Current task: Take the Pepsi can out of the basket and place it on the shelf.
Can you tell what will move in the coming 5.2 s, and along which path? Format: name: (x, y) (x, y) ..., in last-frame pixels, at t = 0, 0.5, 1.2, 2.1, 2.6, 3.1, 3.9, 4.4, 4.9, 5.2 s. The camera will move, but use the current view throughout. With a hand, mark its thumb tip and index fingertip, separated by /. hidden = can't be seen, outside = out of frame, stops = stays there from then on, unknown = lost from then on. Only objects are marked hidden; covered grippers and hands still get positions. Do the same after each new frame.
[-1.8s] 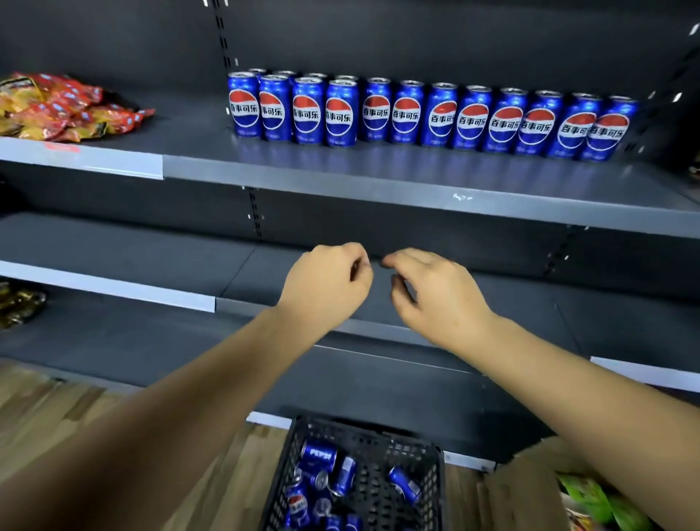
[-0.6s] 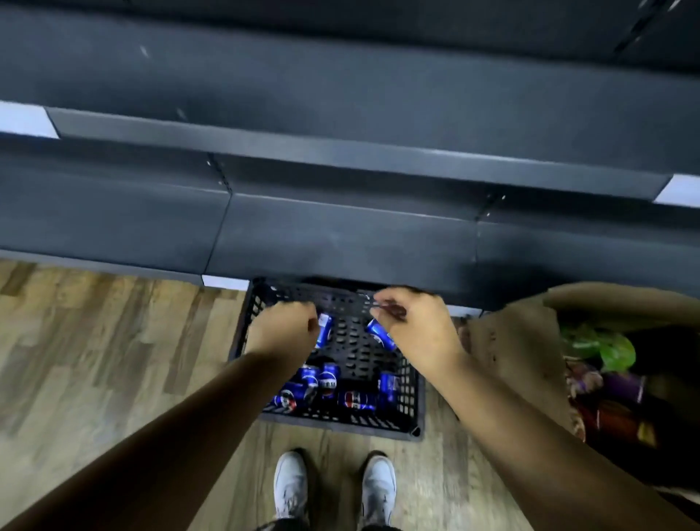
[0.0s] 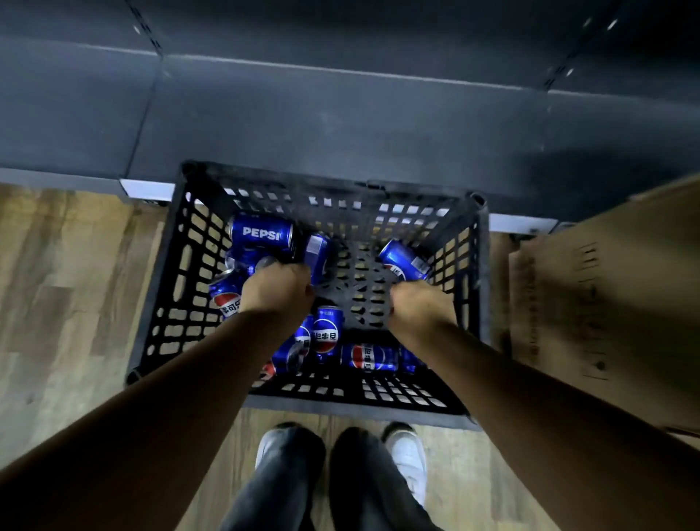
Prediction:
blue Pepsi can: (405, 262) (405, 262) (396, 261) (399, 276) (660, 5) hidden hidden hidden hidden hidden
left hand: (303, 274)/(298, 279) (333, 260)/(327, 261) (334, 278)/(316, 284) (317, 292)/(308, 309) (193, 185)/(187, 233) unknown
right hand: (399, 303)/(396, 305) (377, 279)/(378, 274) (395, 279)/(414, 250) (380, 288)/(409, 279) (455, 119)/(539, 122) unknown

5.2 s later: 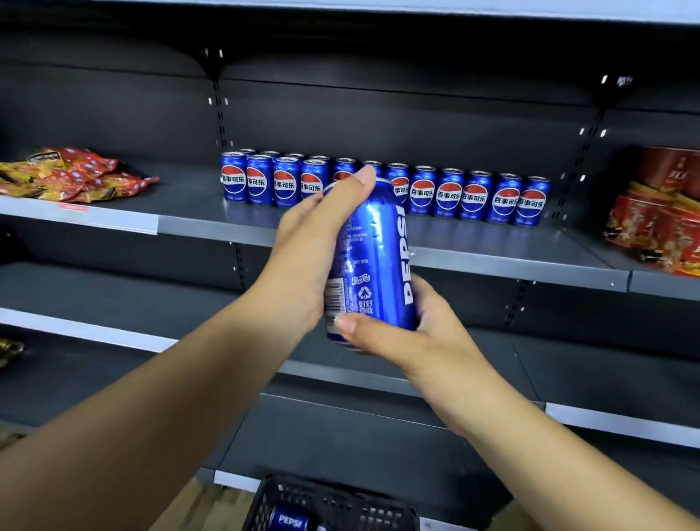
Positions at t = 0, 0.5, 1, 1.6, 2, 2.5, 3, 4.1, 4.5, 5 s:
blue Pepsi can: (371, 263) (365, 251) (358, 267) (353, 284) (384, 268) (418, 304) (355, 248) (325, 191) (334, 189) (339, 187)
left hand: (385, 171)/(379, 197) (389, 160)/(388, 188) (376, 183)/(384, 215) (367, 218)/(381, 229) (398, 181)/(385, 215) (404, 218)/(428, 251) (321, 235)/(332, 236) (311, 211)/(315, 212) (303, 207)/(306, 207) (305, 203)/(304, 196)
right hand: (331, 336)/(348, 278) (348, 326)/(351, 262) (340, 306)/(335, 294) (323, 345)/(329, 313) (335, 340)/(360, 280) (376, 364)/(369, 316) (331, 280)/(339, 265) (316, 216)/(342, 204) (322, 213)/(352, 204) (337, 209)/(366, 195)

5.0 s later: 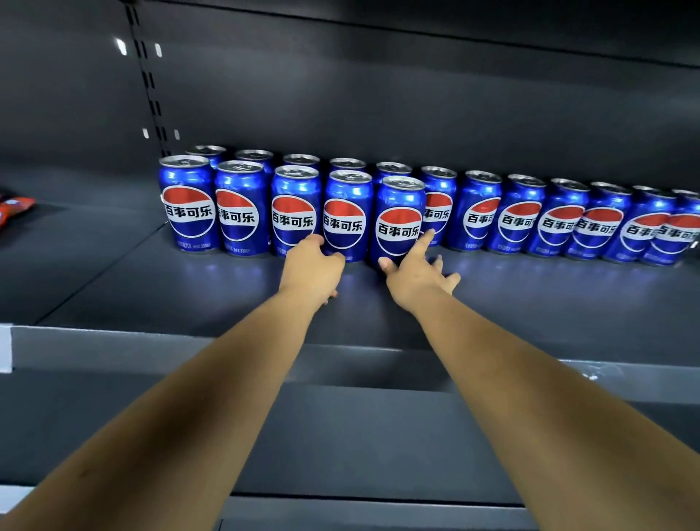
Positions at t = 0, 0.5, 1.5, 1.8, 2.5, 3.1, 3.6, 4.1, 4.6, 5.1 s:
left hand: (335, 254)/(333, 240) (334, 252)/(328, 232) (372, 272)/(391, 276) (493, 408)/(526, 439) outside outside outside outside outside outside
right hand: (386, 257)/(433, 228) (394, 258)/(434, 236) (378, 304)/(389, 286) (463, 426)/(435, 400) outside outside outside outside outside outside

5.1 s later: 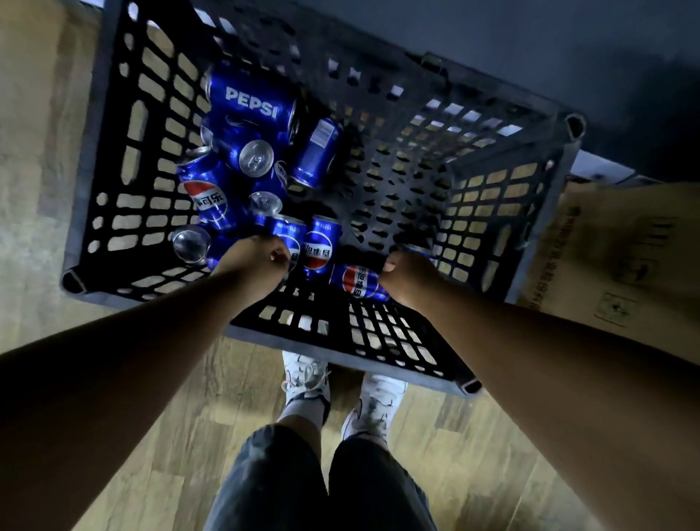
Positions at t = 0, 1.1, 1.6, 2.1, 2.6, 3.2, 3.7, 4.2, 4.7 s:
blue Pepsi can: (413, 255) (413, 255) (412, 280) (410, 296) (421, 307) (596, 438) hidden hidden hidden
left hand: (281, 258)/(291, 261) (339, 233)/(338, 236) (340, 237)/(336, 243) (337, 292)/(334, 291) (323, 327)/(321, 322) (315, 484)/(310, 506) unknown
right hand: (379, 277)/(383, 273) (395, 236)/(408, 240) (396, 270)/(411, 232) (422, 316)/(407, 270) (437, 334)/(438, 265) (590, 475)/(614, 298) unknown

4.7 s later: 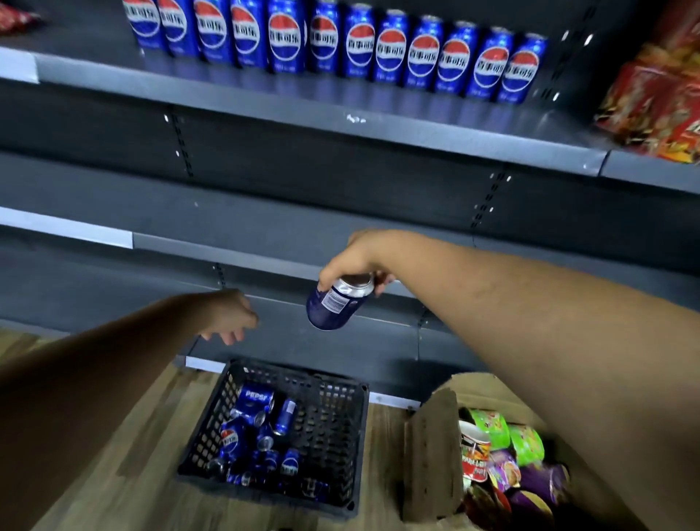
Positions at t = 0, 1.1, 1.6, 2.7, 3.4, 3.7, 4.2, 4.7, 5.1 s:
blue Pepsi can: (338, 300) (262, 151) (288, 94) (353, 91) (378, 115) (394, 109) (374, 99) (371, 120) (351, 95)
left hand: (255, 319)/(250, 328) (255, 168)/(308, 216) (264, 69)/(298, 122) (353, 7)/(364, 61) (369, 81)/(364, 75) (401, 125)/(349, 106) (343, 113)/(354, 123) (341, 114)/(362, 135) (348, 89)/(354, 102)
right hand: (323, 287)/(350, 283) (249, 116)/(297, 126) (285, 61)/(335, 102) (365, 144)/(356, 143) (389, 168)/(374, 163) (384, 166)/(394, 167) (392, 165)/(386, 164) (391, 173)/(365, 162) (342, 176)/(384, 123)

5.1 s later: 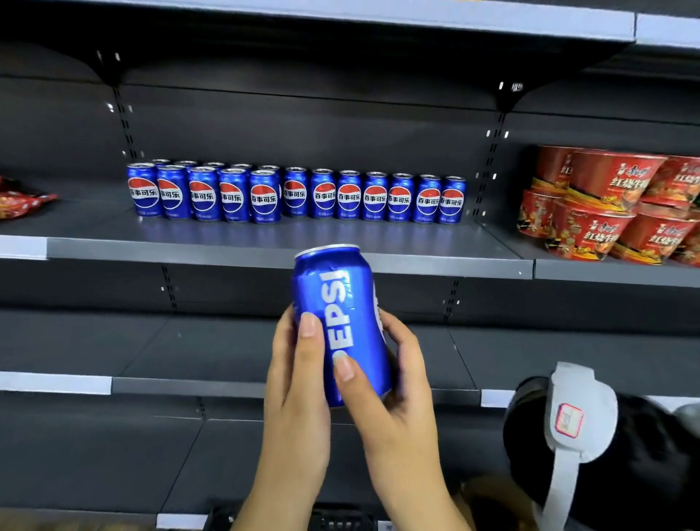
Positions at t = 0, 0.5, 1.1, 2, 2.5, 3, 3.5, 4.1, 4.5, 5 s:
blue Pepsi can: (340, 325) (328, 335) (327, 328) (244, 272) (287, 193) (298, 206) (298, 201) (295, 198) stops
left hand: (335, 311)/(336, 295) (316, 329)/(333, 315) (339, 311)/(336, 292) (224, 258)/(248, 275) (249, 199)/(259, 218) (271, 221)/(273, 227) (275, 223)/(272, 223) (276, 223)/(273, 220) (281, 217)/(287, 213) (253, 319)/(253, 317)
right hand: (339, 376)/(361, 312) (319, 389)/(351, 319) (316, 372)/(353, 303) (229, 320)/(260, 274) (268, 218)/(303, 194) (280, 228)/(307, 210) (284, 226)/(312, 207) (283, 219)/(310, 213) (294, 218)/(301, 210) (266, 319)/(266, 289)

